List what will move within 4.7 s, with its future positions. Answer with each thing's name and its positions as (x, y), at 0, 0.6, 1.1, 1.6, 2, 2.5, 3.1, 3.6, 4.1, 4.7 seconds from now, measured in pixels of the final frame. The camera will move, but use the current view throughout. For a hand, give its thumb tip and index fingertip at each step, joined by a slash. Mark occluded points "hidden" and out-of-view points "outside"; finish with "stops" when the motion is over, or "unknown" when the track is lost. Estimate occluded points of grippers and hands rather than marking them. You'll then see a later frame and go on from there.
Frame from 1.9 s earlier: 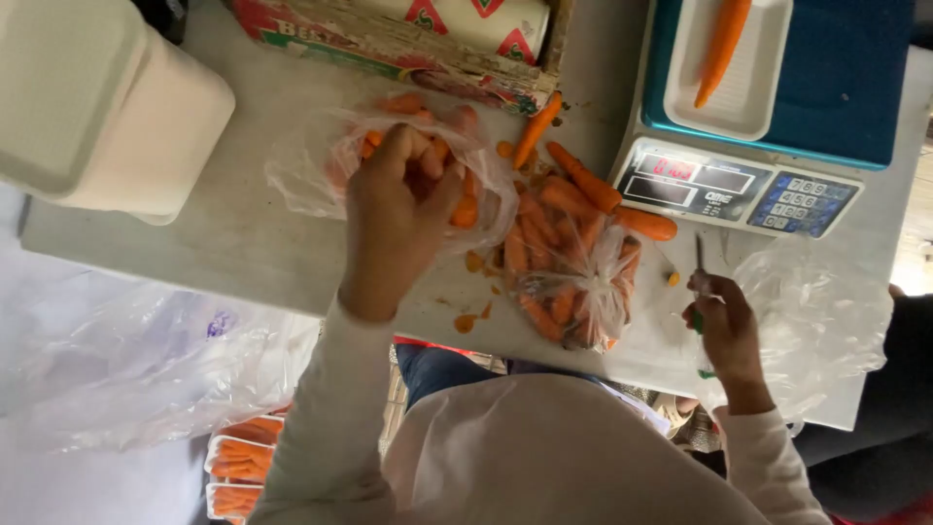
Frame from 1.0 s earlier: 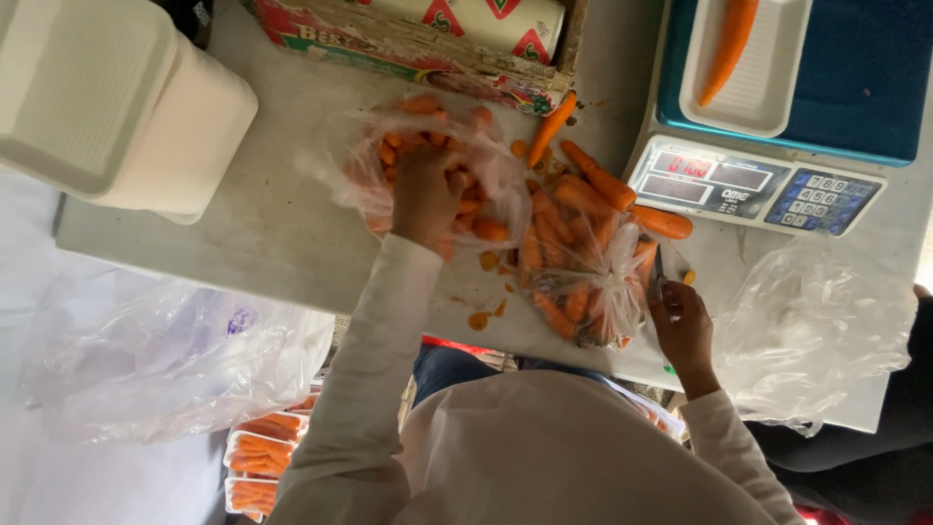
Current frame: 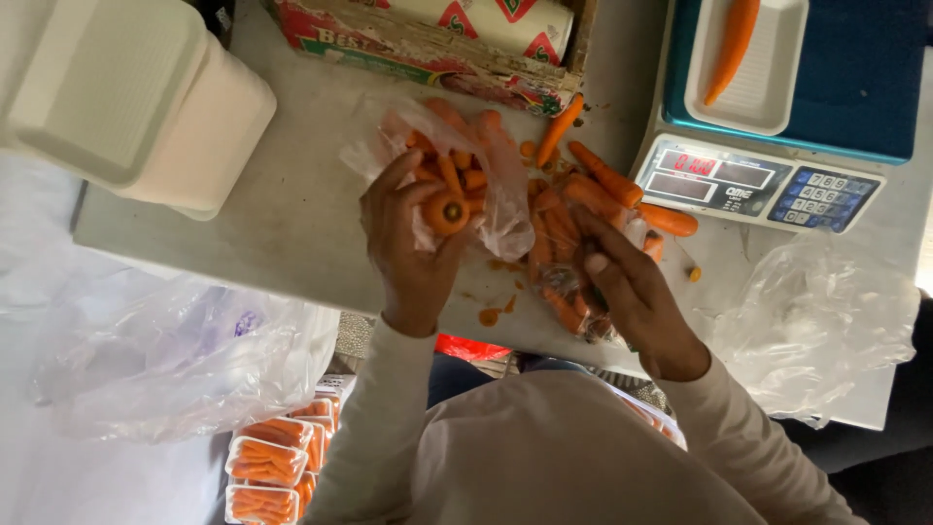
small knife with green-tipped handle: (590, 284) (541, 300) (547, 286) (564, 273) (568, 277) (618, 296) (545, 265) (521, 259) (532, 266) (532, 263)
short thick carrot: (446, 213) (506, 249) (513, 251) (526, 253) (529, 265) (427, 218) (441, 178) (457, 240) (470, 248) (471, 253)
small slim carrot: hidden hidden hidden hidden hidden hidden (465, 176) (489, 220) (503, 225) (500, 230)
left hand: (482, 212)/(439, 191) (509, 264)/(513, 231) (516, 269)/(517, 232) (537, 261)/(529, 236) (546, 278)/(539, 251) (452, 206)/(448, 210) (474, 184)/(455, 164) (490, 225)/(489, 197) (501, 237)/(501, 210) (500, 243)/(500, 218)
right hand: (600, 256)/(574, 208) (541, 318)/(527, 241) (537, 295)/(518, 224) (551, 285)/(535, 241) (559, 288)/(539, 251) (584, 205)/(579, 156) (536, 212)/(515, 166) (519, 272)/(501, 201) (529, 273)/(507, 210) (525, 269)/(500, 213)

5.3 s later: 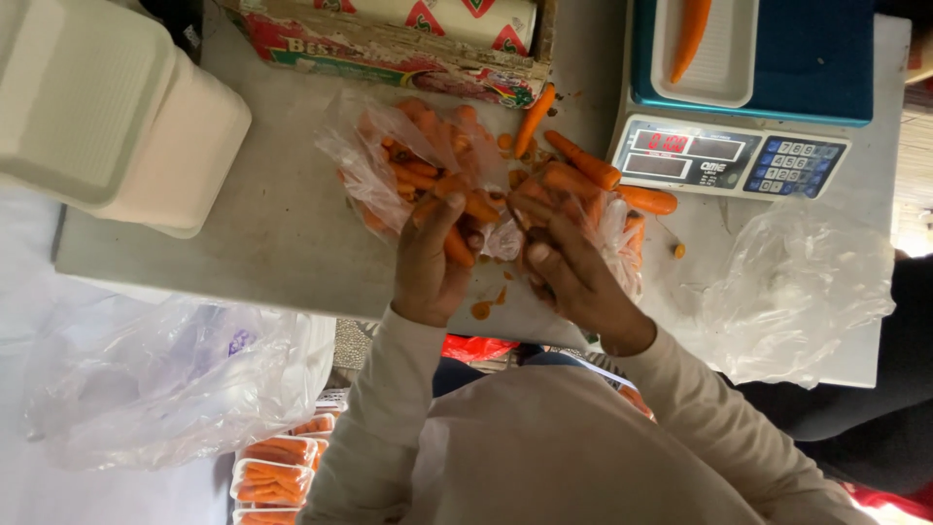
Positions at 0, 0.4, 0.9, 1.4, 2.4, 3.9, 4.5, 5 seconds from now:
small knife with green-tipped handle: (528, 248) (523, 244) (666, 248) (675, 269) hidden (686, 294) (648, 237) (686, 253)
open plastic bag of carrots: (411, 163) (411, 163) (411, 163) (411, 163) (440, 164) (438, 183) stops
short thick carrot: (455, 244) (471, 247) (549, 158) (613, 119) (713, 58) stops
small slim carrot: (474, 204) (480, 204) (585, 173) (641, 132) (728, 68) stops
medium tapered carrot: hidden hidden hidden hidden hidden hidden (627, 208) (648, 224)
left hand: (462, 190)/(463, 189) (465, 190)/(460, 206) (608, 158)/(585, 132) (717, 43)/(720, 41) (456, 148)/(450, 149) (466, 226)/(442, 213) (609, 214)/(592, 206) (619, 203)/(632, 159)
right hand: (538, 241)/(507, 216) (520, 252)/(504, 195) (676, 225)/(670, 196) (669, 283)/(690, 250) (527, 157)/(547, 87) (689, 297)/(697, 263) (631, 235)/(626, 224) (660, 247)/(661, 227)

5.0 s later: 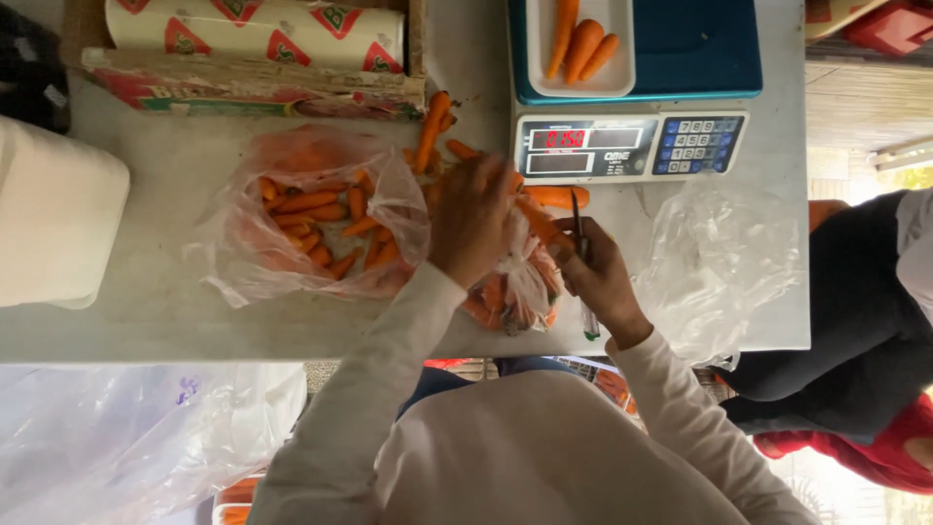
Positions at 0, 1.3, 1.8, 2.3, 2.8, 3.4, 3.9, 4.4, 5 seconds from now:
small knife with green-tipped handle: (582, 251) (599, 281) (634, 296) (621, 294) (652, 286) (640, 286) (616, 263) (617, 260) (626, 264)
medium tapered carrot: (542, 226) (571, 258) (558, 243) (531, 228) (562, 210) (550, 39) (555, 13) (559, 8) (572, 3)
left hand: (513, 208)/(514, 164) (572, 278)/(579, 245) (561, 266)/(550, 222) (511, 236)/(503, 206) (542, 220)/(530, 189) outside (546, 62)/(550, 64) (558, 64)/(556, 67) (575, 45)/(572, 53)
right hand: (555, 248)/(557, 227) (605, 289)/(579, 240) (622, 255)/(590, 220) (619, 255)/(596, 206) (643, 237)/(613, 201) (631, 238)/(611, 217) (612, 253)/(594, 237) (618, 254)/(596, 237) (625, 250)/(603, 234)

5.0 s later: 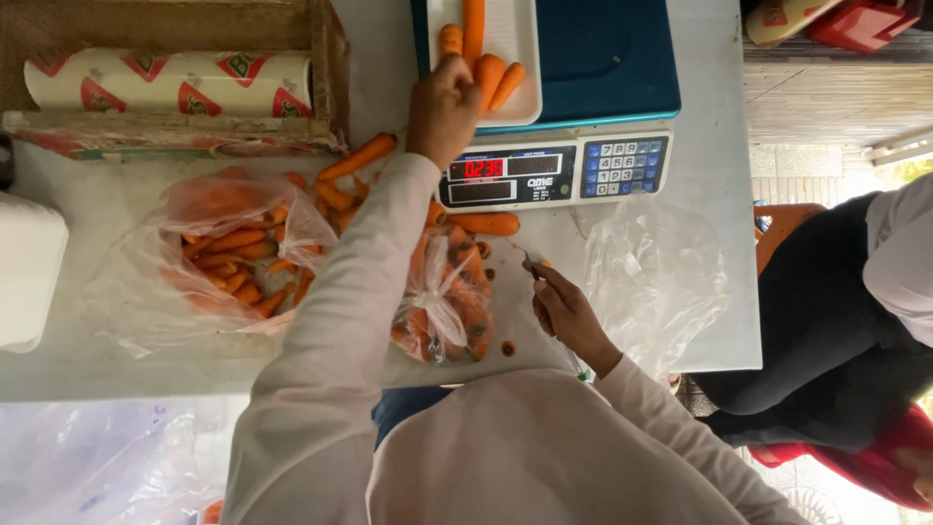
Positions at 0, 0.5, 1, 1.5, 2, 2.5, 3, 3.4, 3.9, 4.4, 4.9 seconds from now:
small knife with green-tipped handle: (544, 295) (549, 301) (525, 271) (490, 281) (487, 299) (533, 284) (564, 288) (573, 289) (540, 273) (481, 310) (479, 315)
medium tapered carrot: (452, 47) (456, 69) stops
long slender carrot: (359, 157) (335, 170) (392, 164) (437, 265) (440, 281) (457, 264) (536, 227) (516, 260) stops
large tapered carrot: (414, 206) (414, 206) (414, 206) (414, 206) (414, 206) (414, 206) (414, 206) (410, 206) (418, 210) (435, 291) (429, 309)
left hand: (468, 83)/(465, 92) (398, 158)/(395, 141) (395, 159)/(394, 159) (489, 273)/(474, 253) (488, 280)/(464, 269) (505, 268)/(487, 256) (557, 232)/(557, 213) (447, 202)/(445, 199) (428, 227)/(422, 195) (480, 300)/(468, 268) (472, 300)/(460, 273)
right hand: (538, 282)/(524, 263) (543, 277)/(535, 252) (517, 248)/(501, 229) (499, 295)/(472, 227) (493, 312)/(465, 245) (530, 257)/(502, 227) (560, 290)/(560, 270) (568, 289)/(574, 266) (541, 280)/(532, 240) (487, 317)/(468, 260) (480, 320)/(458, 270)

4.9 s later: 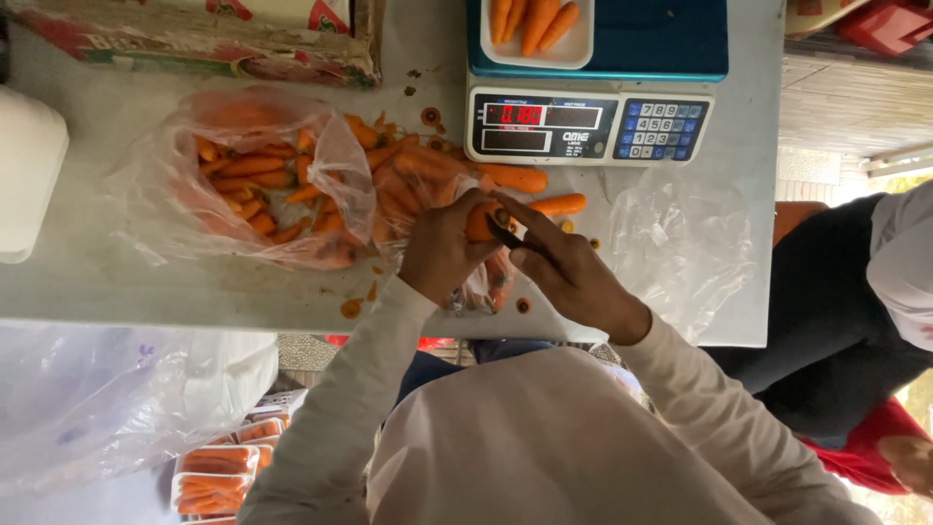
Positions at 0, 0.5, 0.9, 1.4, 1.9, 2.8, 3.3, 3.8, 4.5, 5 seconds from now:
small knife with green-tipped handle: (520, 246) (524, 234) (577, 245) (603, 266) (604, 273) (568, 230) (609, 237) (619, 237) (484, 208) (482, 216)
large tapered carrot: (484, 222) (495, 218) (513, 163) (583, 211) (583, 231) stops
thick blunt carrot: (513, 176) (513, 176) (513, 176) (513, 176) (552, 169) (545, 205) (579, 216) (555, 199) stops
small narrow carrot: (385, 153) (385, 153) (385, 153) (385, 153) (385, 153) (385, 153) (385, 153) (407, 163) (449, 181) (458, 193)
left hand: (505, 239)/(496, 209) (508, 244)/(501, 200) (474, 143)/(493, 167) (589, 241)/(565, 214) (555, 179)/(552, 161) (555, 233)/(545, 210) (583, 239)/(553, 226) (389, 149)/(387, 142) (471, 199)/(473, 156) (467, 214)/(466, 189)
right hand: (521, 252)/(503, 199) (521, 240)/(503, 211) (577, 222)/(560, 219) (608, 248)/(611, 233) (610, 242)/(610, 222) (572, 242)/(559, 189) (601, 199)/(590, 188) (610, 205)/(602, 183) (479, 222)/(457, 158) (485, 232)/(466, 171)

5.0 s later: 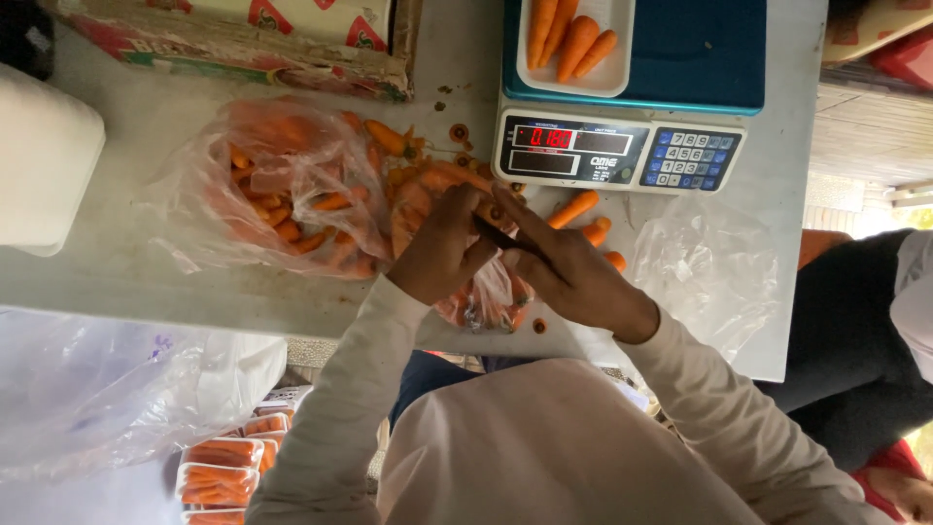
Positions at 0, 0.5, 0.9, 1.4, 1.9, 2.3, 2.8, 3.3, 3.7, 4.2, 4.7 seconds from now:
small knife with green-tipped handle: (510, 244) (516, 244) (543, 235) (510, 224) (493, 233) (492, 215) (511, 246) (503, 249) (513, 238) (512, 260) (511, 258)
small narrow carrot: (485, 216) (483, 230) (414, 146) (399, 181) (398, 212) (399, 220) (420, 204) (434, 211) (447, 214) (437, 192) (439, 190)
small yellowish carrot: (386, 137) (386, 137) (407, 153) (444, 183) (446, 208) (452, 210) (430, 162) (442, 171) (454, 172) (412, 147) (414, 145)
left hand: (493, 237)/(494, 212) (484, 249)/(480, 216) (405, 147)/(411, 133) (437, 184)/(460, 164) (458, 231)/(448, 185) (459, 231)/(447, 188) (425, 165)/(424, 148) (454, 180)/(442, 168) (462, 180)/(449, 163) (409, 161)/(414, 137) (412, 160)/(422, 141)
right hand: (513, 259)/(497, 197) (511, 250)/(491, 211) (537, 206)/(514, 167) (501, 215)/(479, 164) (500, 247)/(474, 182) (500, 227)/(471, 190) (507, 212)/(486, 167) (500, 212)/(486, 159) (511, 185)/(497, 147) (508, 222)/(491, 184) (505, 223)/(494, 178)

